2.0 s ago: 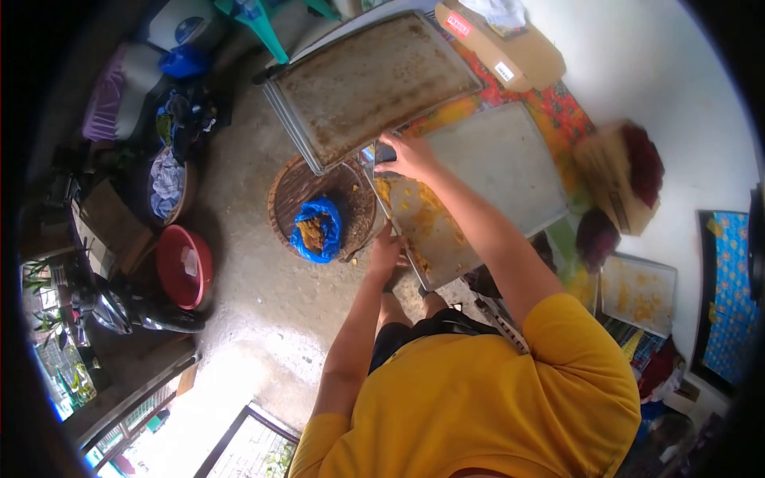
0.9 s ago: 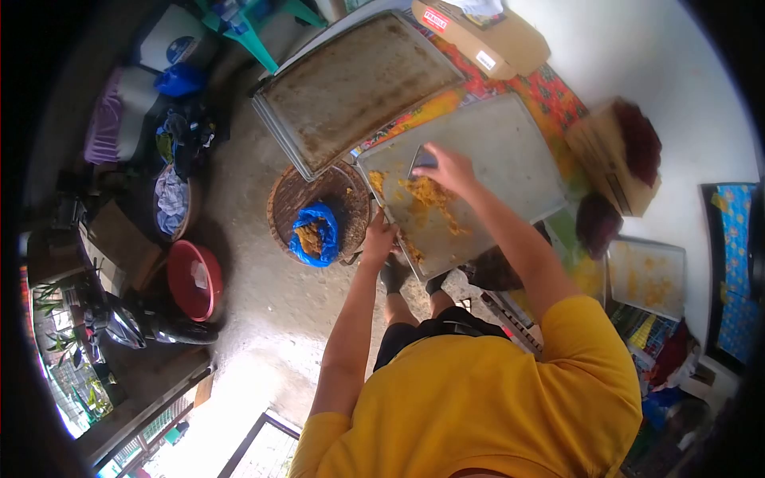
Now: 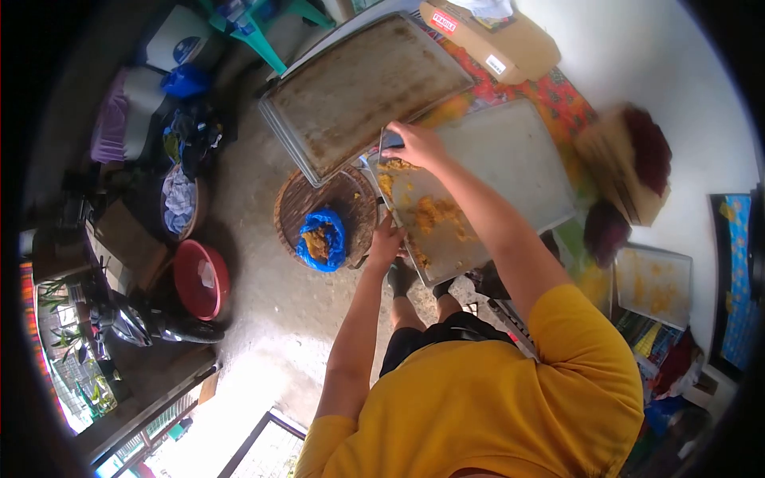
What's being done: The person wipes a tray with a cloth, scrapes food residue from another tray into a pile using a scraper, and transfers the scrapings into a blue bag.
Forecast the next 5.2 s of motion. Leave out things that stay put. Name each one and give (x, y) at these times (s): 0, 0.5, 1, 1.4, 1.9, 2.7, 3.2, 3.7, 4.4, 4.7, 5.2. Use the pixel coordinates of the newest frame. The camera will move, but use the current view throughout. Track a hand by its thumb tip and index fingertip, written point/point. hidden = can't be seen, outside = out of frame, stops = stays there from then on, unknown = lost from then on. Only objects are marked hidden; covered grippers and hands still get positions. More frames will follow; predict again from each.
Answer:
flat metal scraper: (390, 142) (400, 159) (382, 145) (379, 156) (395, 131) (387, 161) (382, 152) (377, 152) (377, 146) (389, 172) (398, 171)
left hand: (404, 232)/(392, 209) (404, 231)/(393, 208) (404, 232)/(392, 208) (403, 231)/(392, 208) (405, 232)/(392, 208) (403, 231)/(391, 208) (404, 230)/(393, 209) (404, 230)/(393, 209) (403, 226)/(392, 206) (402, 225)/(392, 207) (408, 243)/(412, 240)
right hand: (384, 154)/(393, 128) (393, 171)/(407, 142) (375, 153)/(390, 132) (374, 167)/(381, 141) (387, 139)/(402, 124) (379, 169)/(387, 152) (375, 153)/(381, 137) (373, 158)/(378, 140) (373, 149)/(379, 137) (383, 175)/(387, 159) (389, 169)/(397, 156)

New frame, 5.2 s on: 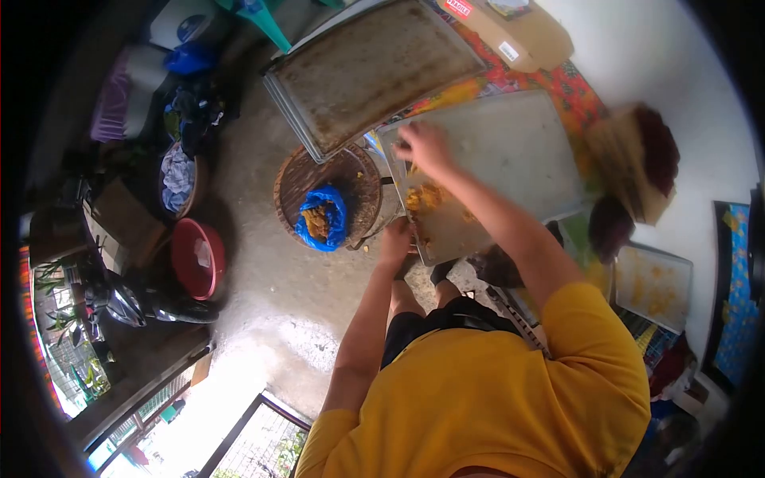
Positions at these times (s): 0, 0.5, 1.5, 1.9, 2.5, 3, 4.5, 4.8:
flat metal scraper: (405, 149) (445, 148) (394, 154) (410, 177) (506, 171) (494, 201) (446, 210) (445, 207)
left hand: (412, 224)/(416, 221) (412, 226)/(415, 223) (412, 226)/(414, 224) (410, 226)/(411, 224) (413, 227)/(395, 203) (409, 226)/(395, 195) (431, 218)/(409, 196) (428, 214)/(406, 191)
right hand: (396, 147)/(405, 134) (437, 129)/(452, 123) (383, 150)/(399, 135) (399, 175)/(412, 161) (508, 164)/(524, 150) (495, 195)/(518, 190) (450, 202)/(458, 191) (445, 200)/(452, 190)

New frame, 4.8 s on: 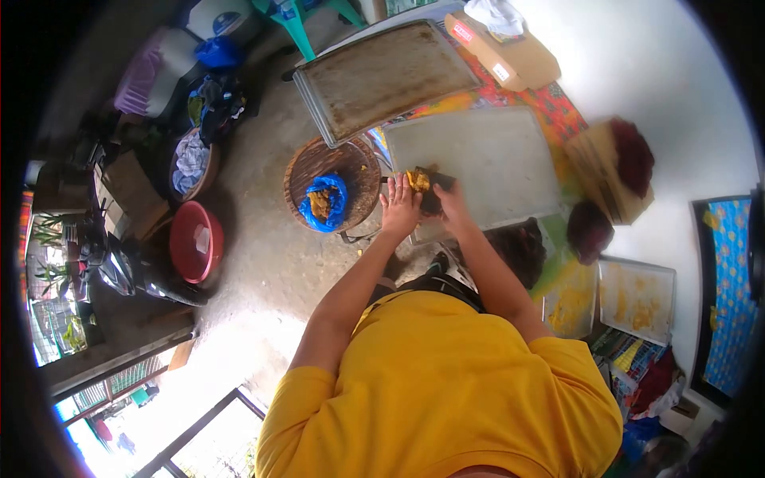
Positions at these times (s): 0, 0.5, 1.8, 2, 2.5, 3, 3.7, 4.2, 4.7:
flat metal scraper: (434, 191) (352, 188) (338, 183) (335, 182) (352, 183) (470, 153) (425, 183) (415, 189) (331, 189)
pile of yellow food scraps: (417, 180) (335, 190) (322, 195) stops
left hand: (419, 196)/(402, 176) (335, 199)/(321, 186) (325, 201)/(322, 183) (323, 200)/(313, 184) (316, 202)/(312, 196) (396, 207)/(382, 186) (411, 200)/(394, 187) (408, 197)/(390, 182) (326, 200)/(318, 194)
right hand: (435, 183)/(442, 178) (348, 184)/(364, 165) (344, 189)/(354, 170) (338, 189)/(351, 172) (363, 180)/(373, 169) (471, 152)/(489, 142) (426, 188)/(440, 173) (414, 190)/(433, 177) (337, 196)/(345, 180)

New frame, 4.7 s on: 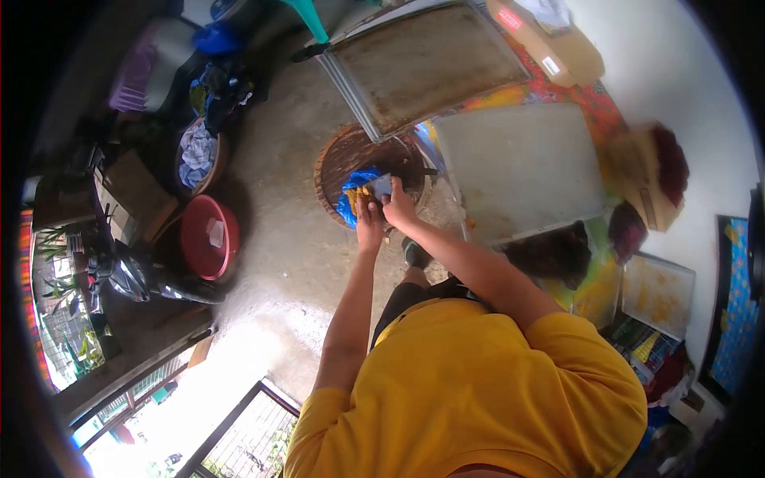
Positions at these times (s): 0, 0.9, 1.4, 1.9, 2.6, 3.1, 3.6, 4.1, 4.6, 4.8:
flat metal scraper: (378, 189) (368, 190) (381, 187) (528, 196) (527, 210) (498, 202) (535, 191) (511, 193) (545, 194) (584, 195)
left hand: (373, 202)/(360, 193) (363, 193)/(342, 181) (349, 196)/(341, 190) (394, 201)/(384, 185) (467, 236)/(471, 220) (468, 234)/(471, 222) (464, 222)/(468, 210) stops
right hand: (385, 197)/(393, 178) (378, 198)/(383, 178) (392, 197)/(399, 175) (538, 197)/(545, 190) (522, 223)/(547, 209) (492, 218)/(517, 202) (527, 203)/(554, 193) (507, 211)/(533, 196) (540, 213)/(565, 196) (575, 203)/(594, 198)

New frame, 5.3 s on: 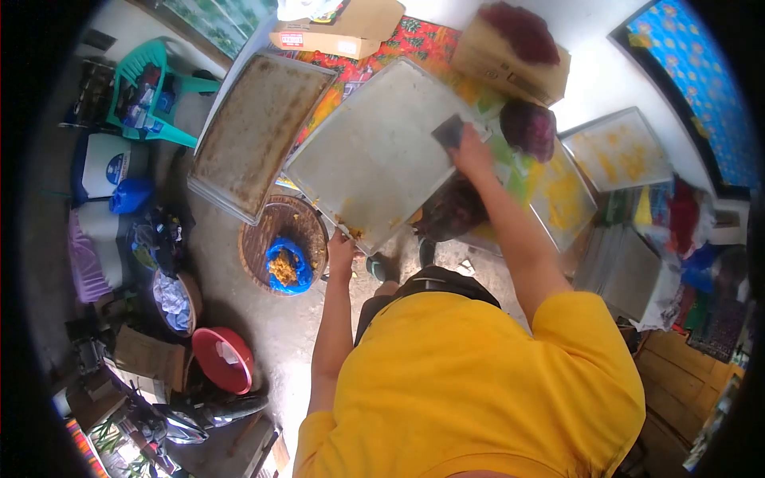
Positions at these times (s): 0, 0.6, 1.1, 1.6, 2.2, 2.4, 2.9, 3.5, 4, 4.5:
flat metal scraper: (449, 134) (436, 155) (424, 171) (507, 136) (499, 118) (497, 114) (461, 120) (452, 113) (484, 98) (443, 115)
right hand: (452, 147)/(470, 125) (435, 171)/(454, 150) (420, 187)/(444, 167) (491, 140)/(521, 141) (499, 126)/(515, 114) (501, 119)/(516, 105) (462, 130)/(480, 110) (449, 121)/(466, 110) (480, 106)/(501, 92) (443, 123)/(458, 105)

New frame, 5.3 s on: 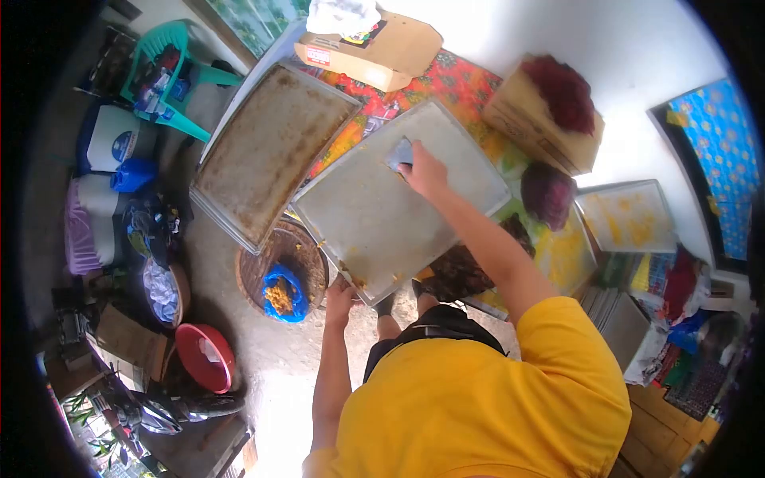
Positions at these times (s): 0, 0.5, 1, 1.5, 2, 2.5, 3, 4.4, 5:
flat metal scraper: (400, 154) (376, 174) (431, 145) (426, 158) (436, 144) (474, 123) (434, 109) (445, 110) (443, 102)
right hand: (409, 162)/(423, 146) (377, 187)/(391, 174) (432, 155)/(449, 138) (422, 173)/(440, 156) (438, 152)/(456, 133) (466, 130)/(491, 123) (427, 118)/(452, 100) (449, 105)/(465, 87) (432, 109)/(436, 99)

